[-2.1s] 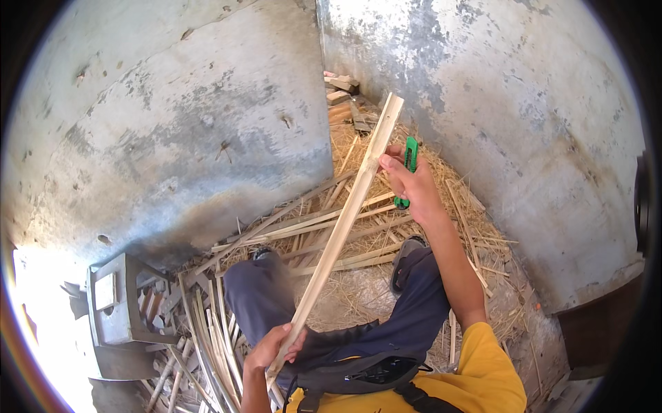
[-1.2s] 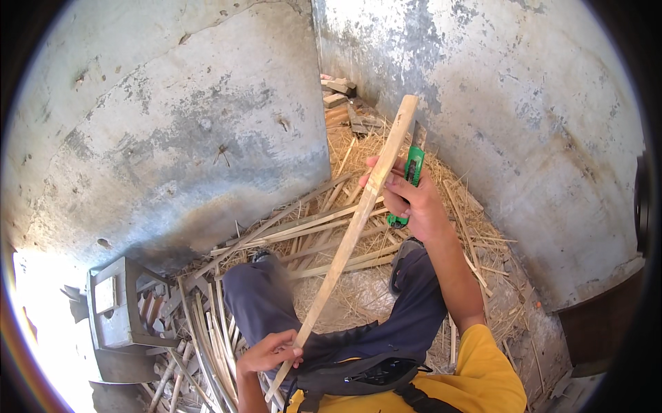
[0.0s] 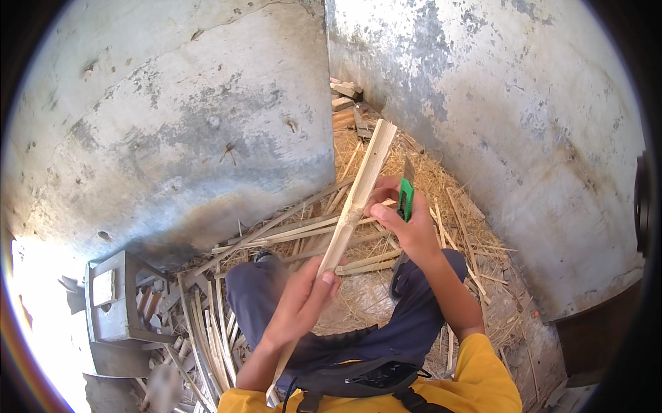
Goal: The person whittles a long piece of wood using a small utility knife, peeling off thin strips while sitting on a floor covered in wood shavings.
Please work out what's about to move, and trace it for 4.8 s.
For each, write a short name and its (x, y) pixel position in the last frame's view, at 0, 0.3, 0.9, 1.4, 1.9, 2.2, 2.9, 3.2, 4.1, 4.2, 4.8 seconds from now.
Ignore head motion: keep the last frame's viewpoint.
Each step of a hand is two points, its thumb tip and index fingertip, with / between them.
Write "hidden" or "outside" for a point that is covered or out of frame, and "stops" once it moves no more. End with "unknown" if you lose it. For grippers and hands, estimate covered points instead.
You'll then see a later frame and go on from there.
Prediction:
long pale bamboo strip: (331, 258) (336, 265) (341, 267) (340, 266) (332, 279) (333, 271) (334, 271) (332, 270) (321, 283) (320, 282) (331, 275)
green utility knife: (405, 196) (393, 237) (376, 250) (373, 247) (434, 189) (377, 245) (369, 244) (366, 243) (444, 177) (405, 214) (372, 247)
left hand: (332, 276)/(342, 261) (336, 290)/(339, 264) (336, 290)/(342, 269) (336, 296)/(336, 277) (328, 297)/(334, 285) (330, 289)/(334, 278) (333, 295)/(332, 277) (330, 294)/(329, 277) (320, 297)/(325, 288) (320, 293)/(324, 283) (330, 290)/(327, 260)
right hand: (374, 204)/(371, 193) (378, 249)/(380, 228) (361, 262)/(373, 240) (359, 256)/(372, 235) (425, 190)/(426, 184) (365, 255)/(375, 236) (358, 254)/(370, 234) (356, 251)/(368, 233) (434, 180)/(434, 177) (395, 222)/(398, 207) (361, 259)/(374, 241)

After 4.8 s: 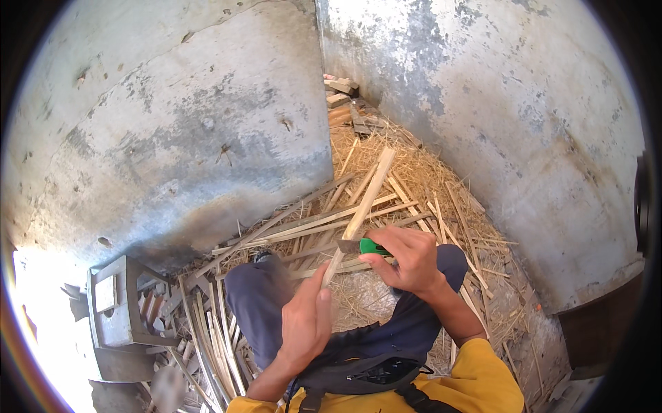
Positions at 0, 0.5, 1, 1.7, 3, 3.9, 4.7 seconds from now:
long pale bamboo strip: (329, 275) (332, 274) (332, 276) (328, 278) (307, 282) (323, 281) (297, 282)
green utility knife: (369, 246) (370, 253) (369, 252) (365, 251) (387, 223) (358, 250) (418, 184)
left hand: (328, 290)/(324, 260) (332, 291)/(327, 265) (330, 292)/(325, 268) (327, 293)/(324, 269) (308, 289)/(309, 270) (320, 292)/(324, 273) (297, 291)/(302, 278)
right hand: (358, 258)/(371, 239) (358, 264)/(370, 245) (358, 260)/(372, 243) (353, 261)/(369, 243) (375, 232)/(380, 215) (350, 260)/(361, 241) (413, 188)/(411, 183)

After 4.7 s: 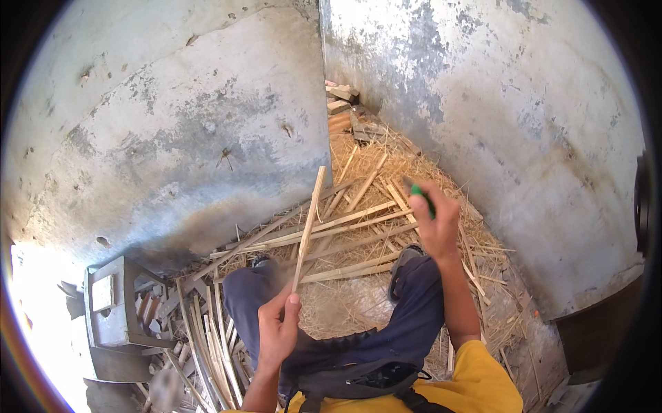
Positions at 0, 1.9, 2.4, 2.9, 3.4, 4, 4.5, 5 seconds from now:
long pale bamboo strip: (296, 287) (320, 297) (310, 287) (319, 288) (317, 284) stops
green utility knife: (417, 191) (411, 212) (388, 206) (359, 258) (352, 269) (351, 267) stops
left hand: (296, 296)/(301, 283) (310, 311)/(325, 311) (298, 294)/(318, 308) (304, 296)/(323, 316) (303, 291)/(318, 317) (305, 295)/(314, 319) (304, 294)/(313, 316) (301, 297)/(311, 312)
right hand: (411, 195)/(410, 190) (402, 211)/(409, 208) (385, 213)/(382, 211) (350, 270)/(355, 250) (344, 280)/(346, 259) (344, 276)/(349, 256) (342, 273)/(350, 253) (336, 275)/(350, 257)

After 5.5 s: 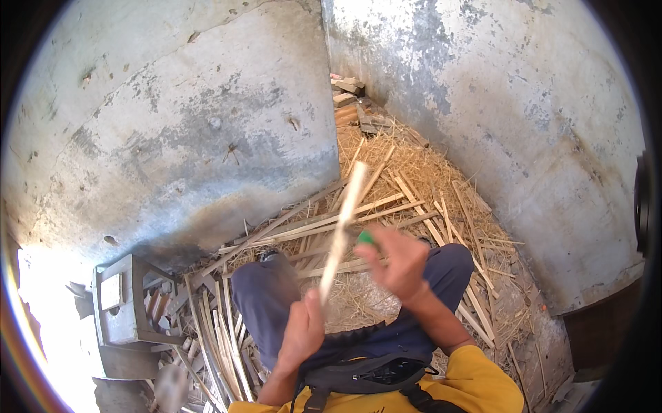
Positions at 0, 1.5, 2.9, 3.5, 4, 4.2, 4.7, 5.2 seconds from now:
green utility knife: (366, 239) (360, 255) (352, 254) (358, 249) (419, 193) (368, 261) (361, 260) (418, 202)
left hand: (316, 296)/(322, 311) (320, 301)/(321, 309) (306, 294)/(315, 305) (320, 303)/(307, 284) (318, 303)/(312, 288) (319, 301)/(315, 296) (323, 302)/(318, 292) (314, 303)/(309, 286)
right hand: (358, 244)/(367, 229) (349, 265)/(363, 246) (344, 267)/(351, 246) (349, 261)/(360, 241) (414, 197)/(411, 192) (359, 269)/(367, 250) (352, 268)/(364, 250) (414, 207)/(408, 204)

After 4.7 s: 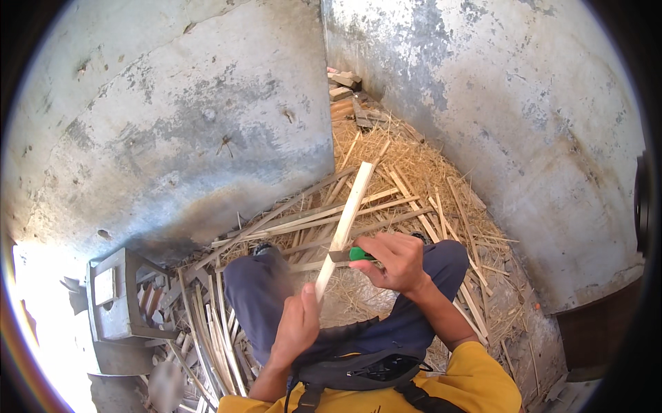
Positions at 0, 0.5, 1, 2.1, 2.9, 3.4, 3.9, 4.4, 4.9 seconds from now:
green utility knife: (358, 254) (416, 197) (363, 253) (370, 259) (363, 250) (359, 250) stops
left hand: (318, 297)/(313, 286) (309, 297)/(304, 280) (317, 288)/(320, 290) (320, 298)/(315, 290) (312, 289)/(318, 306) (314, 295)/(315, 298) (312, 296)/(311, 288) (315, 298)/(318, 302) (310, 281)/(317, 312)
right hand: (349, 262)/(360, 244) (412, 202)/(406, 199) (352, 263)/(363, 245) (357, 270)/(366, 251) (350, 262)/(366, 242) (347, 261)/(364, 241) (348, 265)/(357, 248) (349, 263)/(364, 241) (341, 262)/(355, 244)

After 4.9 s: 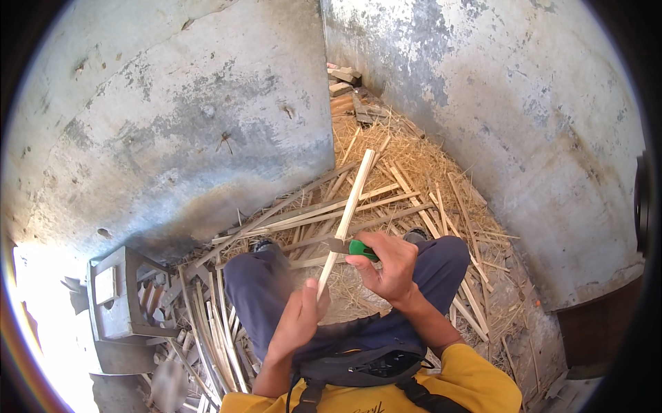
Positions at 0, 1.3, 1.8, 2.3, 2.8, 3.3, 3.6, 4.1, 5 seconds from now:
long pale bamboo strip: (327, 269) (325, 268) (323, 277) (326, 270) (318, 270) (322, 267) (302, 284) (311, 254) (336, 228)
green utility knife: (358, 248) (358, 245) (360, 248) (361, 244) (355, 243) (355, 239) (457, 166) (395, 187) (383, 168)
left hand: (310, 278)/(317, 309) (318, 294)/(309, 278) (315, 300)/(313, 290) (314, 292)/(322, 293) (313, 297)/(306, 279) (319, 298)/(312, 286) (289, 289)/(301, 307) (307, 238)/(313, 269) (388, 405)/(399, 393)
right hand: (341, 258)/(356, 241) (345, 253)/(357, 237) (353, 262)/(361, 238) (349, 254)/(362, 235) (347, 256)/(353, 234) (346, 252)/(357, 230) (459, 166)/(441, 162) (367, 194)/(376, 170) (355, 174)/(358, 161)

